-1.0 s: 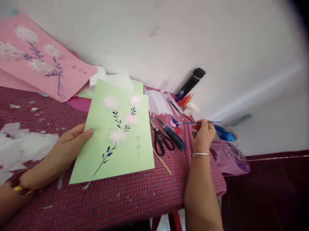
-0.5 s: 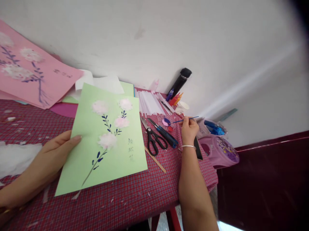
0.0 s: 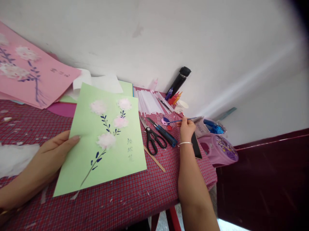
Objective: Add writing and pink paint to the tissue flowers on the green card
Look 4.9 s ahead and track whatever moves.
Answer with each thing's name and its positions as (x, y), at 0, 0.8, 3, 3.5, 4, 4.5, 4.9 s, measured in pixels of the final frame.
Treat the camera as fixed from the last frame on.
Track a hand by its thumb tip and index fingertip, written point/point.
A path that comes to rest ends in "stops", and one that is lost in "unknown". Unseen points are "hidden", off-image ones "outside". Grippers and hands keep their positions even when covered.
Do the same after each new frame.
green card with tissue flowers: (105, 135) (112, 135) (109, 137) (107, 137) stops
thin blue paintbrush: (182, 120) (144, 129) (139, 134) (137, 136) (142, 138) (136, 136) (136, 136)
right hand: (184, 116)/(180, 121) (152, 125)/(148, 129) (143, 131)/(139, 134) (143, 132)/(140, 134) (144, 135)/(139, 138) (143, 133)/(139, 136) (142, 132)/(138, 135)

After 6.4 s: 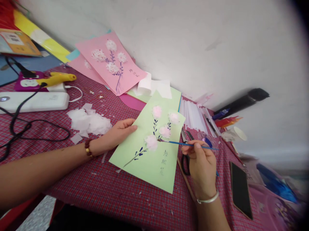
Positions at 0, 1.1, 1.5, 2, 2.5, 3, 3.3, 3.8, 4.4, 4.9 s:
green card with tissue flowers: (152, 140) (150, 142) (149, 139) (149, 140) (159, 137) (162, 128) (160, 125) (39, 30) (50, 48) (134, 103)
thin blue paintbrush: (187, 144) (228, 161) (243, 168) (221, 159) (225, 164) (226, 167) stops
left hand: (140, 128)/(142, 127) (140, 130)/(139, 126) (139, 130)/(138, 125) (141, 132)/(139, 126) (140, 128)/(140, 126) (134, 122)/(138, 119) (137, 121)/(139, 120) outside/(7, 23) outside (96, 87)/(105, 98)
right hand: (198, 143)/(192, 144) (210, 171)/(210, 162) (253, 177)/(249, 170) (230, 171)/(234, 169) (250, 187)/(252, 178) (195, 141)/(186, 137) (187, 131)/(182, 128) (198, 137)/(191, 133) (184, 141)/(175, 140) (183, 143)/(173, 132)

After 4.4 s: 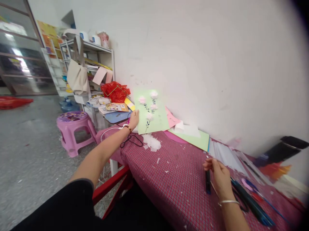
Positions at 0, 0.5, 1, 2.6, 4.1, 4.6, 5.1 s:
green card with tissue flowers: (151, 111) (181, 131) (189, 144) (183, 136) hidden hidden (191, 154)
thin blue paintbrush: (270, 205) (270, 205) (270, 205) (270, 205) (303, 196) (293, 197) (289, 189)
left hand: (140, 110)/(139, 109) (168, 123)/(168, 128) (172, 134)/(177, 141) (171, 138)/(173, 137) unknown
right hand: (212, 159)/(207, 161) (211, 158)/(205, 154) (209, 160)/(205, 160) (211, 156)/(202, 157) outside/(306, 201) (294, 196)/(283, 201) (298, 191)/(291, 192)

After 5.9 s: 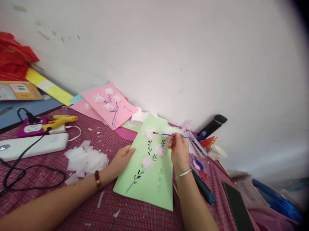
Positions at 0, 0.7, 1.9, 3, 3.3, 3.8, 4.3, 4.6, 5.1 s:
green card with tissue flowers: (150, 163) (149, 163) (150, 161) (149, 159) (146, 153) (148, 156) (150, 160) (150, 162) (150, 165)
thin blue paintbrush: (172, 135) (172, 136) (194, 135) (194, 137) (233, 148) (227, 168) (233, 164) (206, 138) (199, 138)
right hand: (177, 132)/(173, 135) (176, 133)/(172, 136) (198, 134)/(198, 135) (198, 133)/(197, 139) (234, 144)/(230, 148) (227, 163)/(224, 169) (230, 159)/(227, 163) (210, 134)/(206, 139) (204, 134)/(200, 138)

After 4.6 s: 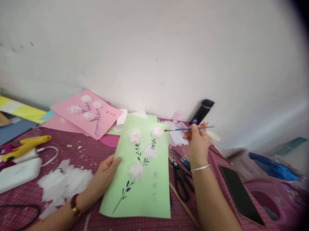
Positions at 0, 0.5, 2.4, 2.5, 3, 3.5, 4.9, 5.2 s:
thin blue paintbrush: (189, 129) (184, 130) (215, 160) (218, 161) (186, 132) (179, 132) (187, 130) (183, 132)
right hand: (194, 124)/(192, 129) (189, 124)/(187, 129) (222, 156)/(220, 159) (224, 155)/(222, 158) (190, 128)/(185, 131) (182, 128)/(179, 131) (189, 127)/(185, 130) (186, 128)/(183, 132)

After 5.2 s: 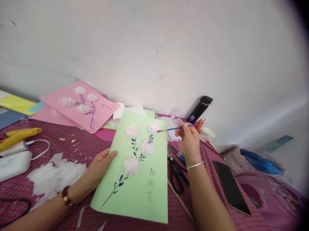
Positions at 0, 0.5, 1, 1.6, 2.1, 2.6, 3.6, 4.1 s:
green card with tissue flowers: (135, 165) (135, 166) (138, 164) (137, 171) (137, 170) (138, 171) hidden hidden
thin blue paintbrush: (181, 128) (183, 126) (177, 126) (163, 130) (158, 131) (159, 131) (224, 150) (214, 154)
right hand: (184, 124)/(180, 127) (185, 124)/(182, 127) (181, 124)/(177, 126) (167, 127)/(162, 129) (163, 128)/(159, 130) (165, 131)/(162, 131) (230, 143)/(222, 148) (219, 148)/(212, 153)

